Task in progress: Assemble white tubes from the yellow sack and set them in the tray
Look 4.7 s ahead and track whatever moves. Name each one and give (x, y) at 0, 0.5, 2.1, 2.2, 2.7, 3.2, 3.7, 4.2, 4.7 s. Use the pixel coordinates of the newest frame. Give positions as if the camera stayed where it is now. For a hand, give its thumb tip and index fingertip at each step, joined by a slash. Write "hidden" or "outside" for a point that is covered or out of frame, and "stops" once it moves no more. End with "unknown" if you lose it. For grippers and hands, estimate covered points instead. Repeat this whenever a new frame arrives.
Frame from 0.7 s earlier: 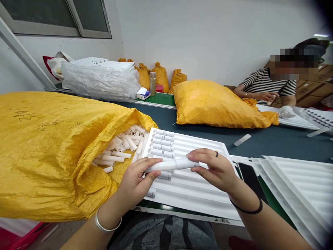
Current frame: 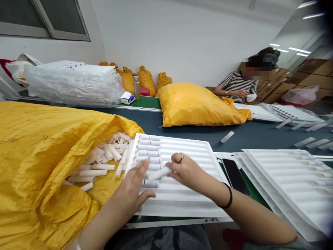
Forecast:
white capped tube: (160, 173) (209, 136) (218, 139) stops
white tube: hidden hidden (117, 171) (121, 174) (182, 123) (208, 134) stops
white tube: hidden hidden hidden hidden hidden (101, 180) (128, 164) (132, 165) (138, 174)
white printed cap: (151, 184) (151, 184) (151, 162) (148, 167) (191, 128) (203, 139) stops
white printed cap: (155, 176) (155, 176) (155, 176) (155, 176) (155, 176) (155, 176) (154, 175) (158, 161) (158, 166)
left hand: (149, 185)/(149, 164) (94, 182)/(96, 187) (135, 179)/(136, 161) (134, 179)/(138, 167) (114, 173)/(113, 160) (99, 180)/(102, 178) (128, 167)/(129, 160) (126, 164)/(126, 156) (136, 182)/(140, 172)
right hand: (170, 170)/(168, 164) (207, 137)/(209, 138) (167, 165)/(160, 157) (167, 168)/(160, 161) (188, 132)/(190, 130) (208, 138)/(211, 139) (161, 180)/(159, 177) (158, 166)/(156, 157) (165, 167)/(160, 159)

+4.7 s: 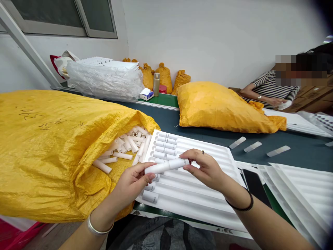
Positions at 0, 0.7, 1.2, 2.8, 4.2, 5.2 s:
white tube: (158, 168) (167, 170) (169, 169) (234, 142) (275, 145) (275, 145)
white tube: hidden hidden hidden (116, 164) (158, 166) hidden
white printed cap: (178, 163) (188, 165) (191, 167) (230, 145) (268, 149) (268, 149)
white printed cap: (172, 165) (172, 165) (172, 165) (172, 165) (179, 165) hidden
left hand: (155, 175)/(158, 166) (153, 176)/(164, 165) (156, 176)/(165, 164) (114, 167)/(118, 162) (157, 173)/(161, 161) (130, 157)/(130, 152)
right hand: (185, 166)/(181, 157) (191, 166)/(187, 160) (194, 173)/(188, 162) (226, 144)/(227, 146) (185, 169)/(178, 159) unknown

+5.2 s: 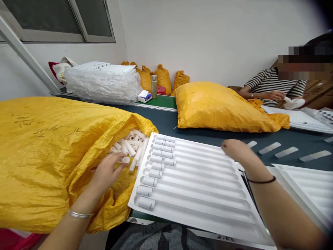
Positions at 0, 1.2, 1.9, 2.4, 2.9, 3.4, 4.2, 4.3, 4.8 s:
white tube: (123, 160) hidden (168, 188) (245, 139) (247, 151) stops
white tube: hidden hidden hidden (112, 163) (137, 160) (140, 160) (153, 172) (156, 171) (160, 173)
white printed cap: (170, 162) (172, 167) (180, 185) (239, 142) (240, 155) stops
white printed cap: (168, 155) (168, 155) (168, 155) (168, 155) (168, 155) (167, 159) (177, 165) (179, 164) (178, 168)
left hand: (126, 162)/(126, 156) (149, 177)/(151, 165) (156, 188)/(162, 177) (108, 163)/(113, 161) (139, 163)/(139, 154) (132, 157)/(128, 151) (146, 177)/(152, 165) (151, 176)/(155, 163) (161, 176)/(166, 164)

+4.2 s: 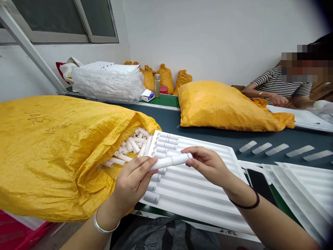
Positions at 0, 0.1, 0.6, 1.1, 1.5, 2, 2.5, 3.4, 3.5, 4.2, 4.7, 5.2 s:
white tube: (161, 163) (166, 161) (170, 163) (181, 162) (172, 164) (170, 162) (181, 166) (234, 131) (247, 132) (251, 143) stops
white tube: hidden hidden hidden hidden hidden hidden hidden hidden (125, 152) (161, 149) (130, 156) (137, 172)
white printed cap: (182, 159) (184, 158) (184, 161) (190, 161) (193, 162) (189, 161) (199, 164) (243, 133) (241, 135) (244, 150) stops
white printed cap: (171, 147) (171, 147) (171, 147) (171, 147) (171, 147) (171, 147) (171, 147) (171, 147) (171, 147) (170, 146) (166, 155) (171, 163)
left hand: (152, 171)/(158, 159) (156, 170)/(161, 157) (167, 170)/(171, 158) (161, 172)/(175, 161) (164, 170)/(164, 153) (161, 167)/(166, 158) (158, 175)/(170, 170) (133, 158)/(134, 150) (118, 160)/(122, 157) (150, 155)/(149, 147) (141, 154)/(138, 147) (153, 170)/(153, 159)
right hand: (186, 160)/(182, 153) (189, 160)/(184, 152) (189, 163)/(184, 157) (190, 157)/(186, 164) (193, 169)/(189, 157) (190, 163)/(185, 154) (192, 159)/(188, 166) (219, 137)/(220, 135) (231, 136)/(233, 137) (175, 149)/(172, 147) (172, 156)/(166, 150) (186, 162)/(182, 154)

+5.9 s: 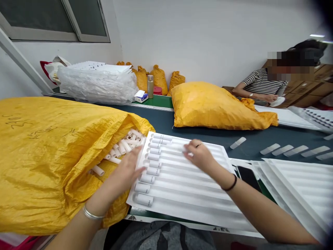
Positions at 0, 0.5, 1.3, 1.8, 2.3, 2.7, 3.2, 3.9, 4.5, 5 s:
white tube: (180, 147) (258, 143) stops
white tube: hidden (122, 163) (117, 166) (122, 177) (122, 177) (127, 175) (128, 175) (124, 183) (145, 177) (156, 172)
white printed cap: (187, 149) (252, 147) stops
white printed cap: (165, 142) (165, 142) (166, 143) (157, 164) (161, 166) (163, 166) (163, 166) (159, 172) (163, 171) (171, 169)
left hand: (142, 166)/(141, 147) (125, 164)/(127, 161) (131, 164)/(127, 149) (141, 173)/(147, 160) (136, 170)/(140, 160) (138, 175)/(140, 163) (141, 172)/(143, 163) (152, 178)/(154, 166) (147, 178)/(158, 166) (158, 179)/(163, 157)
right hand: (187, 151)/(187, 147) (221, 141)/(225, 144) (172, 145)/(170, 142) (163, 167)/(156, 159) (174, 167)/(167, 157) (175, 165)/(169, 156) (179, 167)/(173, 160) (174, 172)/(166, 162) (172, 164)/(168, 166) (175, 175)/(169, 162)

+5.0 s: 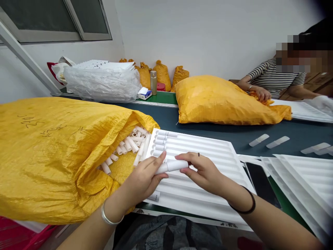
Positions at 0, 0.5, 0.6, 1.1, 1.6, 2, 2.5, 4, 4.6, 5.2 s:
white tube: (162, 167) (241, 118) (248, 125) (244, 133) stops
white tube: hidden hidden hidden (115, 152) (131, 153) (152, 161) (156, 163) hidden (236, 137) (236, 137)
white tube: hidden hidden hidden hidden hidden hidden hidden (128, 158) (128, 154) (147, 163)
white printed cap: (178, 165) (229, 127) (235, 133) (235, 136) (235, 142) stops
white printed cap: (172, 135) (172, 135) (172, 135) (172, 135) (172, 132) (167, 156) (168, 160) hidden (230, 142) (230, 142)
white printed cap: (153, 197) (153, 197) (153, 197) (153, 197) (153, 197) (153, 197) (153, 197) (153, 197) (153, 194) (172, 156)
right hand: (181, 171)/(175, 158) (219, 128)/(219, 125) (230, 128)/(232, 129) (212, 132)/(211, 134) (173, 137)/(171, 133) (174, 159)/(163, 152) (170, 158)/(168, 159) (220, 141)/(223, 143) (160, 199)/(156, 192) (180, 162)/(170, 154)

